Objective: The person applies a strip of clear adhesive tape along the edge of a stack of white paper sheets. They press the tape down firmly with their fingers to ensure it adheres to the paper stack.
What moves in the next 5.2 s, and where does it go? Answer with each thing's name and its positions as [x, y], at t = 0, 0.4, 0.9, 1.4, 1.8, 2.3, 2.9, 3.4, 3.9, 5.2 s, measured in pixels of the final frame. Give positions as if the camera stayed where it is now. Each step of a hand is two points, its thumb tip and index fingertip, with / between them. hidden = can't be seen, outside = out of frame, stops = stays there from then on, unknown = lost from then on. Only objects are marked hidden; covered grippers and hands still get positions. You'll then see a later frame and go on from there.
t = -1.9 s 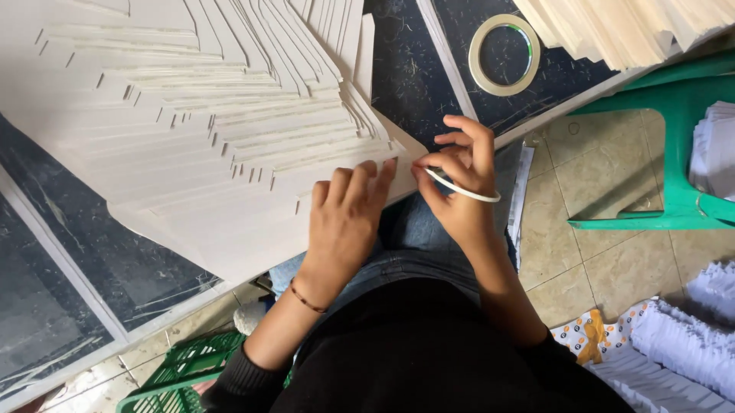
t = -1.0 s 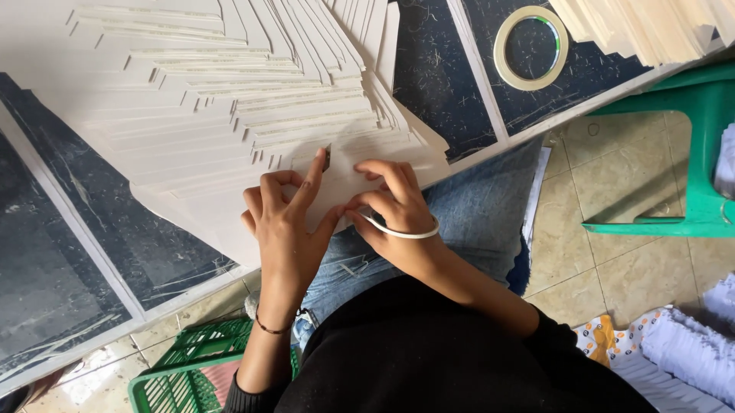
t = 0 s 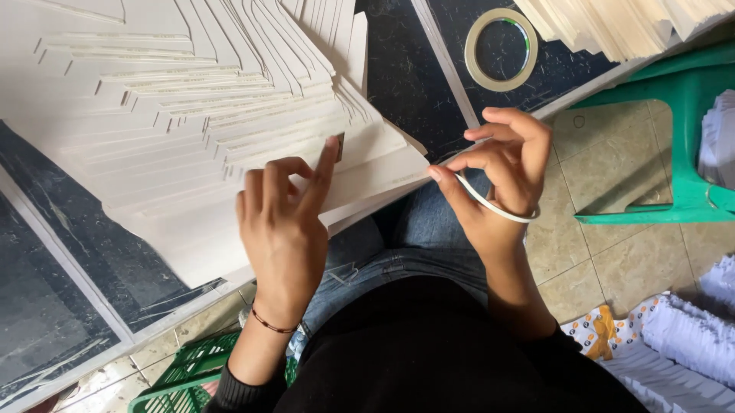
thin, nearly used-up tape roll: [496, 200] [462, 183] [441, 214] [399, 234] [484, 189] [488, 197] [455, 203] [398, 229] [461, 201] [456, 206]
small dark cutting blade: [339, 147] [386, 160] [355, 149] [311, 170] [353, 162] [324, 147] [400, 151] [307, 172] [308, 170] [397, 150]
left hand: [286, 190]/[333, 146] [355, 198]/[383, 163] [334, 198]/[352, 151] [326, 218]/[304, 168] [356, 208]/[349, 161] [276, 197]/[314, 141] [374, 183]/[397, 152] [317, 219]/[302, 170] [328, 221]/[304, 167] [376, 181]/[395, 154]
right hand: [428, 160]/[450, 169] [414, 159]/[419, 160] [387, 194]/[390, 192] [347, 209]/[352, 210] [431, 166]/[445, 169] [421, 160]/[443, 167] [408, 169]/[410, 172] [340, 221]/[343, 218] [403, 181]/[418, 180] [405, 171]/[411, 173]

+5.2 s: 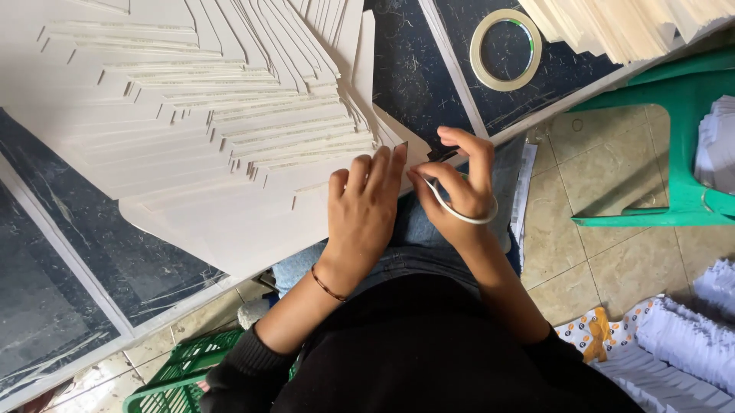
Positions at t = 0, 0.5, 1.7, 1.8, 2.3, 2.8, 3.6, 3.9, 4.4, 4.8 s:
thin, nearly used-up tape roll: [462, 203] [397, 225] [502, 192] [483, 190] [462, 191] [462, 192] [397, 229] [462, 200] [463, 188] [454, 183]
small dark cutting blade: [404, 147] [317, 168] [338, 146] [326, 135] [404, 147] [393, 153] [316, 163] [319, 164] [337, 163] [337, 171]
left hand: [382, 177]/[402, 150] [321, 216]/[312, 166] [292, 203]/[332, 141] [273, 192]/[318, 130] [376, 179]/[402, 149] [365, 186]/[392, 153] [328, 216]/[311, 160] [329, 219]/[315, 162] [332, 218]/[332, 162] [331, 217]/[338, 170]
right hand: [412, 168]/[418, 169] [339, 215]/[344, 214] [435, 154]/[460, 163] [422, 153]/[443, 158] [417, 159]/[416, 159] [418, 159]/[417, 158] [341, 214]/[344, 211] [399, 184]/[411, 180] [408, 186]/[416, 180] [407, 179]/[415, 176]

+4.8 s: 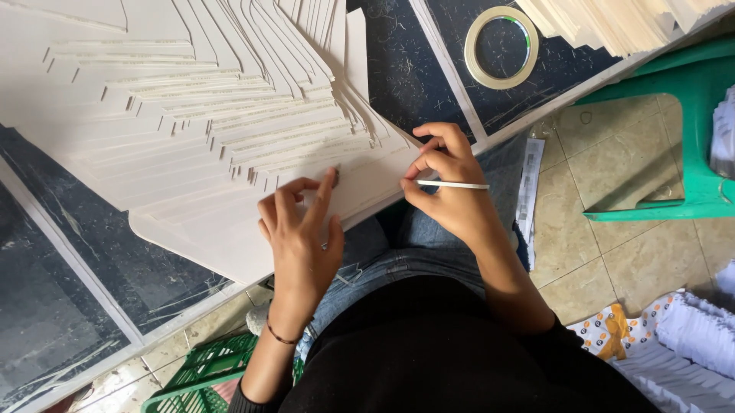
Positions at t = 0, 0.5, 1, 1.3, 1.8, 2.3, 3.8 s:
thin, nearly used-up tape roll: [452, 185] [456, 220] [502, 251] [513, 194] hidden hidden hidden
thicker cream tape roll: [501, 47] [501, 47] [501, 47] [501, 47] [501, 47] [414, 209] [443, 198]
small dark cutting blade: [335, 177] hidden hidden hidden hidden hidden [315, 156]
left hand: [331, 222]/[336, 176] [394, 202]/[410, 173] [476, 232]/[482, 185] [469, 222]/[473, 164] [446, 223]/[453, 175] [397, 220]/[352, 158] [387, 222]/[302, 149]
right hand: [405, 182]/[413, 179] [409, 199]/[412, 198] [503, 292]/[480, 303] [521, 199]/[517, 200] [541, 79]/[546, 66] [464, 222]/[446, 218] [467, 271]/[433, 122]

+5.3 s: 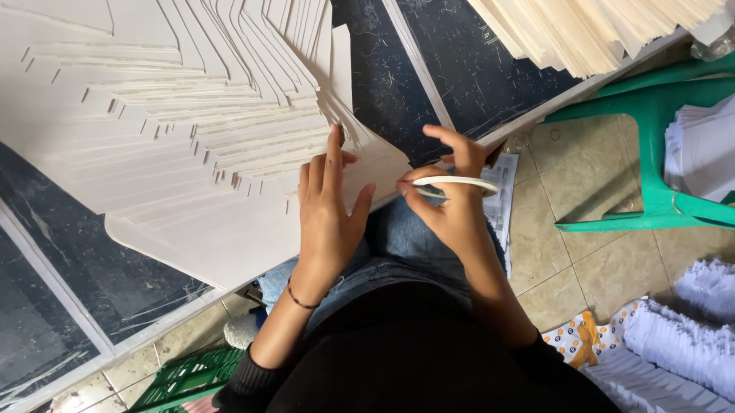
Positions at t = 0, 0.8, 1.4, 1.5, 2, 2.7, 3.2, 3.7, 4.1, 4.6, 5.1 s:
thicker cream tape roll: [455, 186] [480, 177] [496, 160] [495, 162] [454, 167] [463, 241] [400, 226] [406, 232] [471, 190] [471, 196] [446, 199]
small dark cutting blade: [341, 134] [356, 122] [374, 140] [350, 141] [380, 159] [430, 191] [274, 154] [283, 163] [323, 151] [325, 152] [382, 152]
left hand: [370, 187]/[332, 127] [383, 193]/[347, 118] [345, 194]/[374, 138] [308, 193]/[346, 135] [353, 187]/[379, 155] [434, 239]/[426, 177] [311, 219]/[266, 153] [321, 221]/[277, 160] [346, 210]/[317, 145] [278, 165]/[313, 149] [363, 181]/[381, 154]
right hand: [401, 183]/[405, 183] [424, 168]/[439, 172] [424, 159]/[444, 163] [420, 156]/[440, 159] [401, 161]/[406, 161] [447, 250]/[439, 234] [337, 222]/[341, 219] [345, 208]/[350, 206] [417, 168]/[426, 172] [413, 153]/[417, 156] [397, 162]/[395, 161]

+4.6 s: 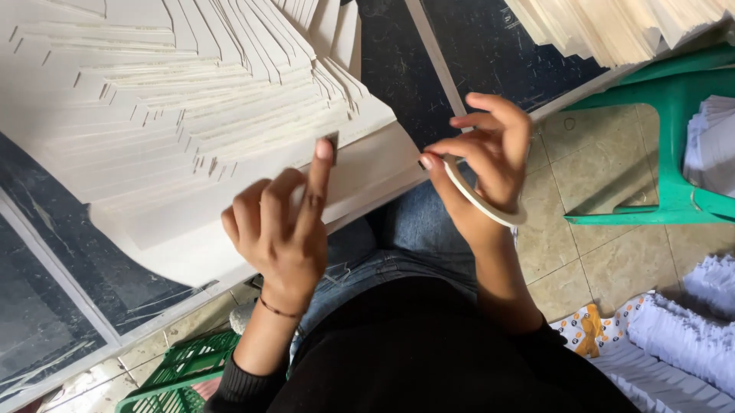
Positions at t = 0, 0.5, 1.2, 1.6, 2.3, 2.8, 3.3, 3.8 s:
thicker cream tape roll: [485, 195] [456, 197] [389, 238] [482, 193] [465, 192] [453, 209] [393, 233] [477, 199]
small dark cutting blade: [332, 148] [391, 146] [297, 169] [309, 163] [292, 130] [395, 149] [305, 175] [302, 168]
left hand: [282, 161]/[319, 145] [371, 176]/[390, 149] [318, 221]/[289, 166] [328, 218]/[306, 160] [255, 183]/[293, 138] [369, 178]/[393, 150] [316, 223]/[300, 172] [320, 218]/[299, 164]
right hand: [425, 149]/[429, 153] [407, 157]/[405, 156] [329, 216]/[330, 217] [426, 167]/[439, 172] [405, 158]/[417, 163] [402, 169]/[405, 172] [333, 218]/[337, 217] [413, 175]/[429, 172]

